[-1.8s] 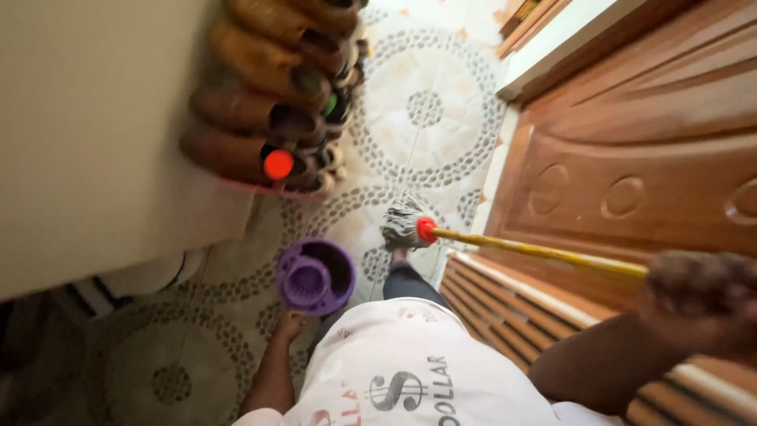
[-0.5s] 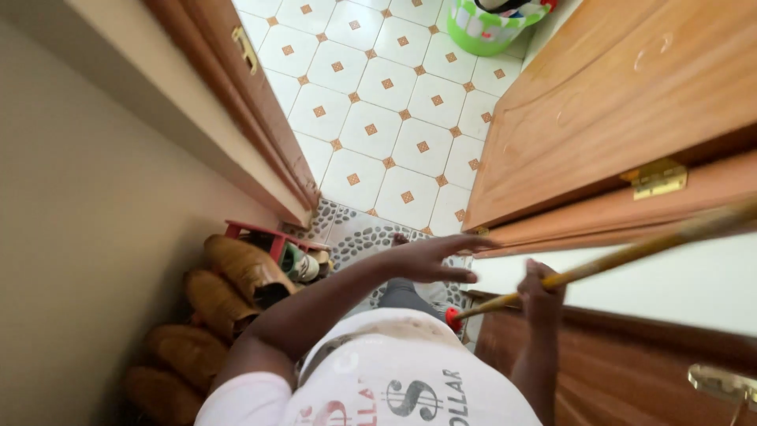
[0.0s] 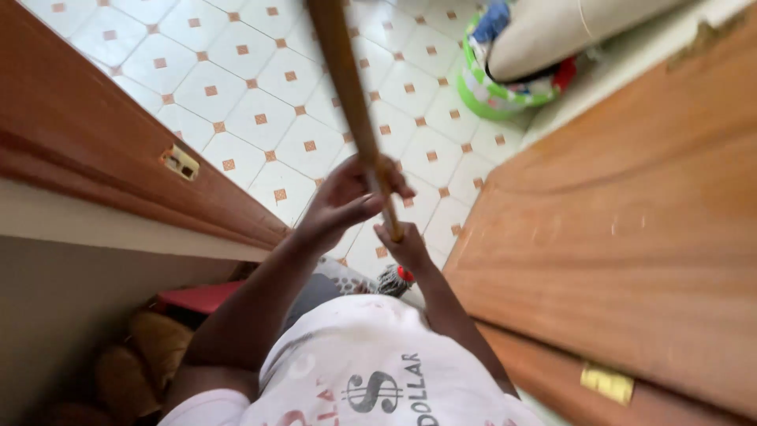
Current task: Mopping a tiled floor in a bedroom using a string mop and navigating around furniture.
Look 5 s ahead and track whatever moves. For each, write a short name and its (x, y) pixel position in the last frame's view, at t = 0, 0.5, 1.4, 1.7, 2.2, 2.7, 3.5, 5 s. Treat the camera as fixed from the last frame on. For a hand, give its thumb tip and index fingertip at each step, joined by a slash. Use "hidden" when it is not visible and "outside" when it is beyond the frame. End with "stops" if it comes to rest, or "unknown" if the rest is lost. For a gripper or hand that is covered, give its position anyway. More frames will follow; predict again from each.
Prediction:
string mop with yellow handle: (388, 207) (361, 109) outside outside outside outside outside outside
left hand: (383, 205)/(397, 172) (327, 45)/(328, 66) outside outside outside outside outside outside
right hand: (378, 229)/(392, 248) (366, 140)/(369, 135) (334, 29)/(340, 38) (302, 3)/(309, 7) (251, 13)/(263, 15) outside outside outside

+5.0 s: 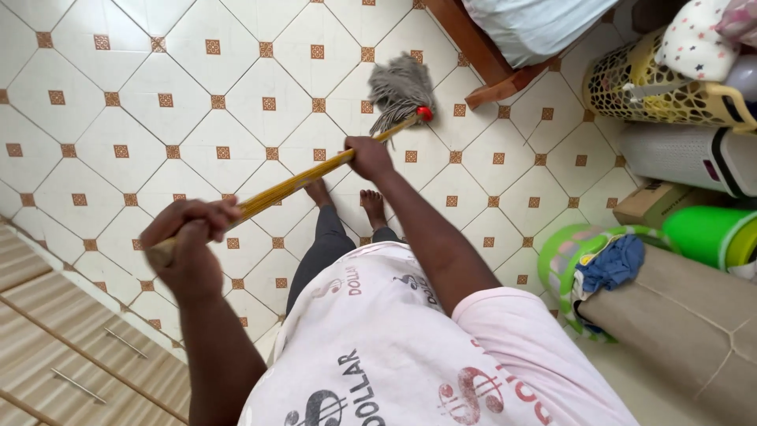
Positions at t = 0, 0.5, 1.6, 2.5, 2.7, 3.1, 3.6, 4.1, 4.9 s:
string mop with yellow handle: (334, 163) (350, 171) outside outside (180, 22) (247, 120) (195, 155) (230, 225) (417, 232)
left hand: (205, 229)/(224, 227) (247, 154)/(262, 163) outside outside outside (78, 167)/(109, 171) (89, 303)/(114, 308) (77, 395)/(97, 362) (374, 304)/(394, 284)
right hand: (343, 151)/(349, 154) (369, 182)/(374, 176) outside (194, 34)/(197, 27) (240, 50)/(242, 43) (304, 114)/(305, 110) (231, 142)/(237, 141) (259, 202)/(260, 196) (415, 208)/(420, 208)

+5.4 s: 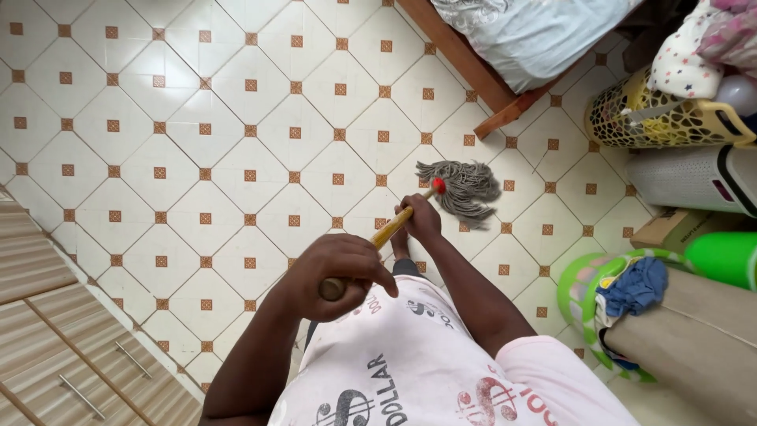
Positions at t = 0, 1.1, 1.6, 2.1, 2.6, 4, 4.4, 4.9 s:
string mop with yellow handle: (401, 219) (292, 260) (395, 210) (431, 231) (362, 332) (518, 298) (542, 327) (438, 352)
left hand: (368, 286)/(397, 294) (186, 378)/(204, 359) (362, 295)/(379, 298) (419, 331)/(437, 338) outside (498, 385)/(506, 391) outside outside
right hand: (395, 211)/(403, 211) (302, 245)/(306, 242) (393, 191)/(390, 189) (420, 207)/(421, 206) (356, 286)/(355, 285) (498, 268)/(495, 262) (509, 293)/(513, 294) (414, 298)/(420, 301)

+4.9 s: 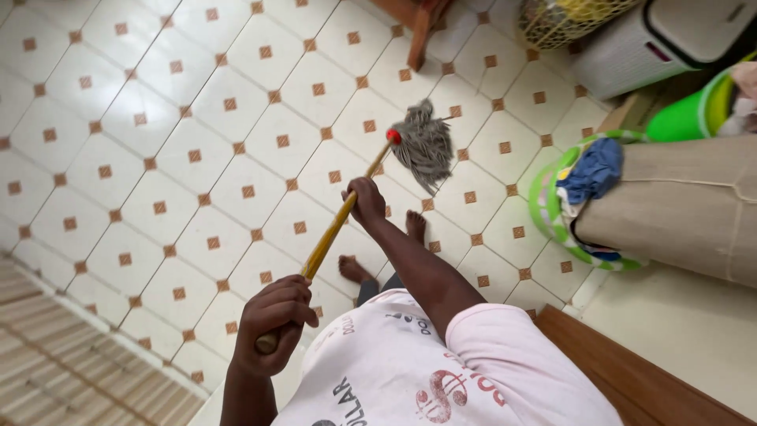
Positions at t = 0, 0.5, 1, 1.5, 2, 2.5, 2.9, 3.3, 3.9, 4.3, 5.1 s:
string mop with yellow handle: (347, 208) (270, 273) (340, 274) (471, 268) (467, 313) (374, 368) (291, 422) outside (468, 369) (531, 376) (442, 393)
left hand: (296, 320)/(310, 328) (202, 412)/(224, 402) (219, 384)/(250, 377) (438, 346)/(448, 357) (416, 395)/(421, 416) outside outside outside outside outside outside
right hand: (344, 193)/(350, 194) (284, 253)/(283, 251) (345, 252)/(349, 251) (456, 244)/(458, 241) (448, 291)/(452, 289) (366, 315)/(367, 314) (289, 360)/(291, 359) (315, 377)/(319, 372) (445, 323)/(445, 318) (497, 334)/(504, 332) (414, 319)/(419, 327)

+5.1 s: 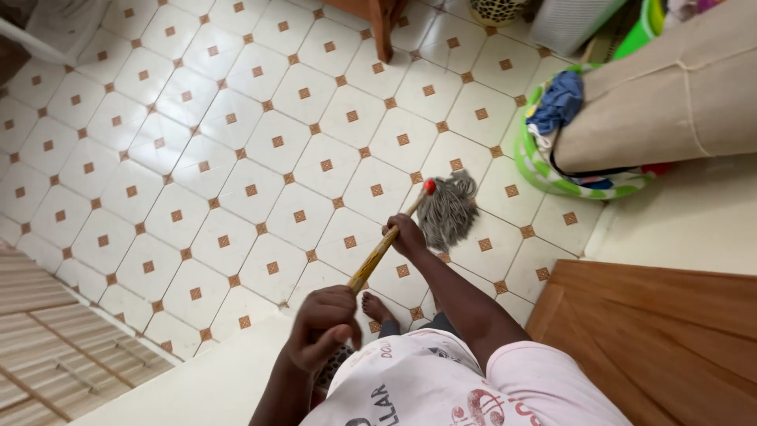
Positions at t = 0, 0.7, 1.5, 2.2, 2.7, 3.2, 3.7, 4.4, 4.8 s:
string mop with yellow handle: (388, 239) (272, 275) (376, 254) (322, 290) (274, 204) (207, 135) (144, 198) (173, 162) (190, 169)
left hand: (348, 331)/(356, 349) (171, 397)/(216, 391) (305, 336)/(338, 352) (219, 372)/(239, 396) (225, 272)/(218, 287) (220, 145)/(208, 168) outside/(44, 241) (21, 178)/(58, 188) (10, 160)/(42, 179)
right hand: (384, 227)/(390, 235) (288, 270)/(289, 266) (382, 238)/(383, 236) (350, 276)/(350, 269) (298, 197)/(305, 203) (227, 143)/(230, 147) (194, 215)/(193, 214) (232, 167)/(233, 164) (255, 181)/(258, 173)

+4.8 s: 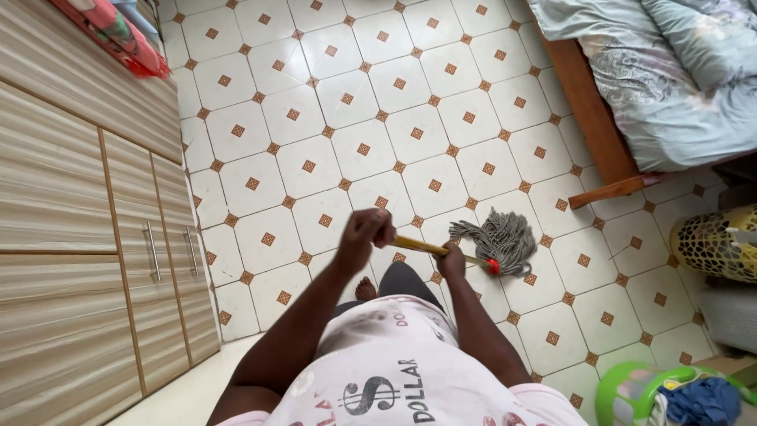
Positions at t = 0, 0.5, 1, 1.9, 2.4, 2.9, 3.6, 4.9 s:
string mop with yellow handle: (434, 250) (406, 171) (340, 109) (351, 78) (417, 45) outside outside outside
left hand: (385, 211)/(389, 241) (389, 159)/(372, 196) (364, 83)/(364, 124) (259, 30)/(293, 59) outside/(371, 2) outside outside outside
right hand: (432, 255)/(440, 250) (397, 178)/(405, 180) (323, 139)/(329, 133) (361, 109)/(359, 110) (425, 92)/(427, 87) (406, 68)/(412, 65) outside outside

